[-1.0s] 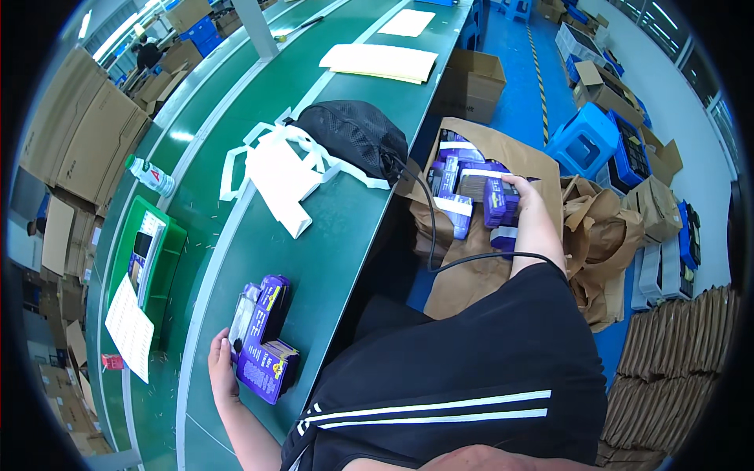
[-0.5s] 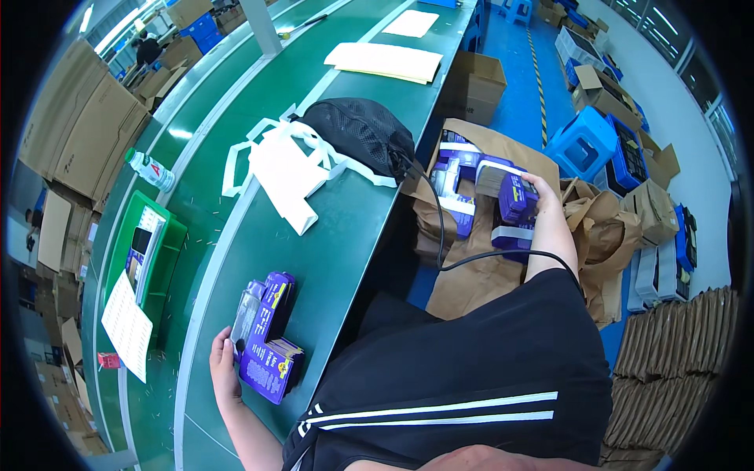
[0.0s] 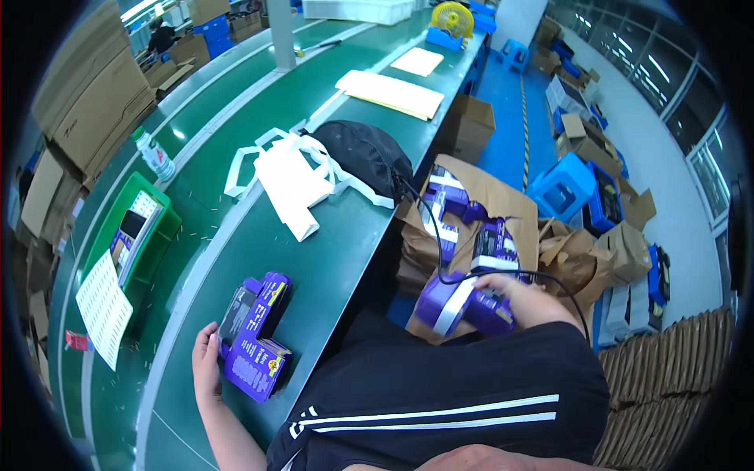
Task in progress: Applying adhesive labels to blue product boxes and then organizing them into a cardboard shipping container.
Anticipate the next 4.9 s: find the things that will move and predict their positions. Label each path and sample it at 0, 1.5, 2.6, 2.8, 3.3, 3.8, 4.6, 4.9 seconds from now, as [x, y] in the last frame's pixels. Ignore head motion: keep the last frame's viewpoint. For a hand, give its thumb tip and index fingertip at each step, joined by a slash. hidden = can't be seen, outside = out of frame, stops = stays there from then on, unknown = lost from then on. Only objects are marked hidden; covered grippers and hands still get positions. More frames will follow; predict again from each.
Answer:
bundle of flat purple product boxes: [467, 306] hidden [170, 425] [172, 427] [202, 444] [246, 468] [179, 429] [139, 314]
white paper band: [454, 306] hidden [213, 454] [221, 458] [204, 443] [175, 320] [283, 166] hidden
left hand: [213, 337]/[218, 328] [227, 431]/[184, 427] [188, 445]/[168, 443] [191, 446]/[169, 445] [192, 470]/[180, 442] outside/[200, 447] [171, 468]/[144, 427] [123, 322]/[127, 289]
right hand: [472, 288]/[469, 292] outside [210, 441]/[200, 440] [216, 441]/[206, 440] outside/[253, 470] [180, 228]/[181, 228] [288, 173]/[283, 157] [261, 219]/[254, 210]

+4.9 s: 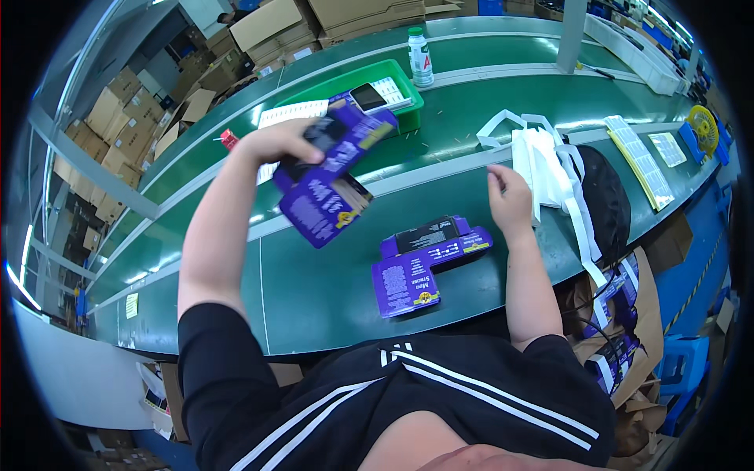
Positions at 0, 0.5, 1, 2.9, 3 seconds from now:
bundle of flat purple product boxes: [330, 167] [404, 191] [407, 190] [413, 193] [413, 193]
left hand: [315, 161]/[334, 141] [409, 171]/[411, 176] [412, 170]/[412, 175] [319, 150]/[316, 146] [316, 148]/[314, 145]
right hand: [494, 180]/[493, 169] [482, 187]/[478, 180] [479, 188]/[476, 183] [486, 187]/[485, 184] [486, 187]/[485, 184]

